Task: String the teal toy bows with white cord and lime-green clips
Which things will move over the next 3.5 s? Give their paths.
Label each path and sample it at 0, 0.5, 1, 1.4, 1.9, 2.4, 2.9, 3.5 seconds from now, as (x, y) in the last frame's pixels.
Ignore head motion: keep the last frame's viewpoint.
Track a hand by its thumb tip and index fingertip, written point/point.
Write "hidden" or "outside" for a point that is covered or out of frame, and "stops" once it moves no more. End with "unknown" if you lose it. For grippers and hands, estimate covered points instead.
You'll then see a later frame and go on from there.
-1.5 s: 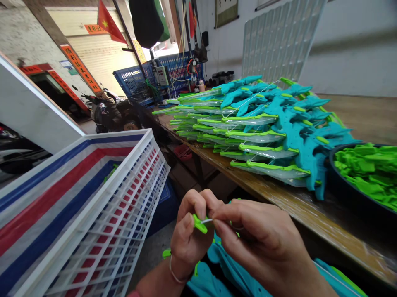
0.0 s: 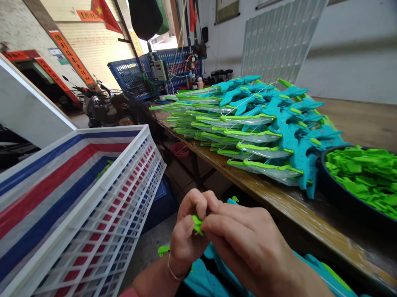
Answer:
teal toy bow with lime-green limbs: (222, 266) (226, 256) (235, 251) (241, 248) (245, 249) (244, 249) (241, 248) (245, 253)
white cord: (259, 235) (294, 239) (233, 193) (227, 190) (225, 194) (225, 198) (224, 198) (228, 199)
left hand: (193, 216)/(200, 220) (210, 192)/(219, 198) unknown
right hand: (210, 231)/(207, 240) (217, 206)/(212, 199) (240, 191)/(233, 195) (237, 183)/(233, 191) (225, 194)/(228, 200) (232, 194)/(231, 205) (231, 199)/(229, 208) (229, 199)/(230, 207)

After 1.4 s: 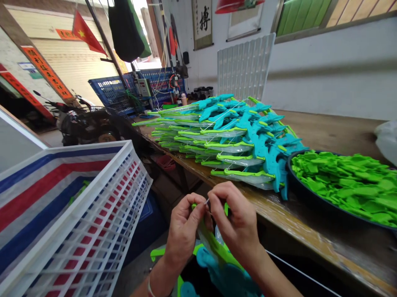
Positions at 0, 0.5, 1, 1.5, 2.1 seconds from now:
white cord: (207, 202) (206, 207) (205, 210) (204, 210) (208, 211)
right hand: (214, 195)/(210, 203) (205, 206)/(207, 212) (210, 206)/(210, 217) (210, 210)/(209, 221) (209, 211)/(210, 219)

